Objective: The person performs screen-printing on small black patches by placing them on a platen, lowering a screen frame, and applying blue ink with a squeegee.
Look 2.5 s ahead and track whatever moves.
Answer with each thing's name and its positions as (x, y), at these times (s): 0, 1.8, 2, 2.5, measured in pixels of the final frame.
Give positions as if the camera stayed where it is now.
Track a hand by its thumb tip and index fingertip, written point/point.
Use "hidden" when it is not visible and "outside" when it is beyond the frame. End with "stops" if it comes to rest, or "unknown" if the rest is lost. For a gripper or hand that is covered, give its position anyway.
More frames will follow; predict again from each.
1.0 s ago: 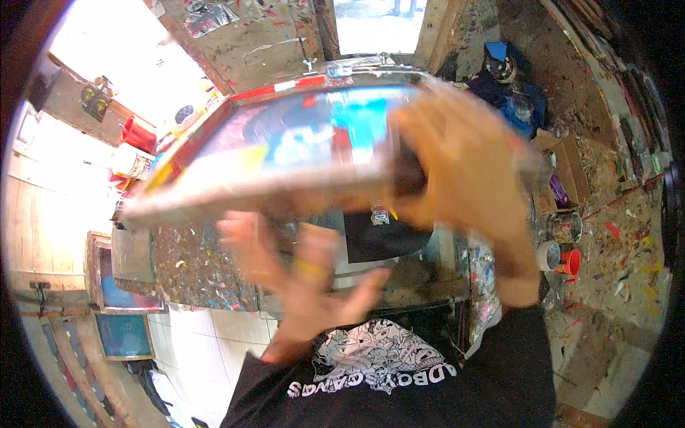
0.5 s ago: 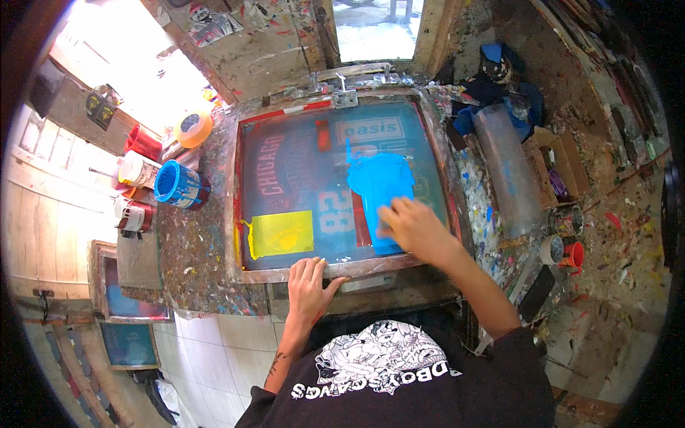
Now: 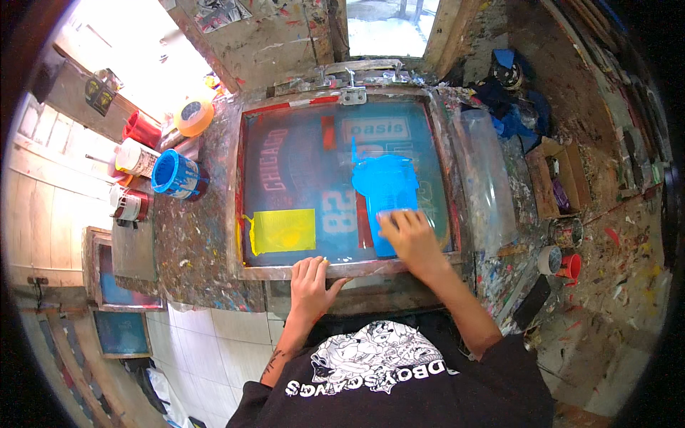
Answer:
wooden screen-printing frame: (342, 182) hidden (323, 35) (311, 22)
left hand: (343, 280)/(327, 262) (201, 249)/(194, 247) (232, 427)/(254, 401) outside

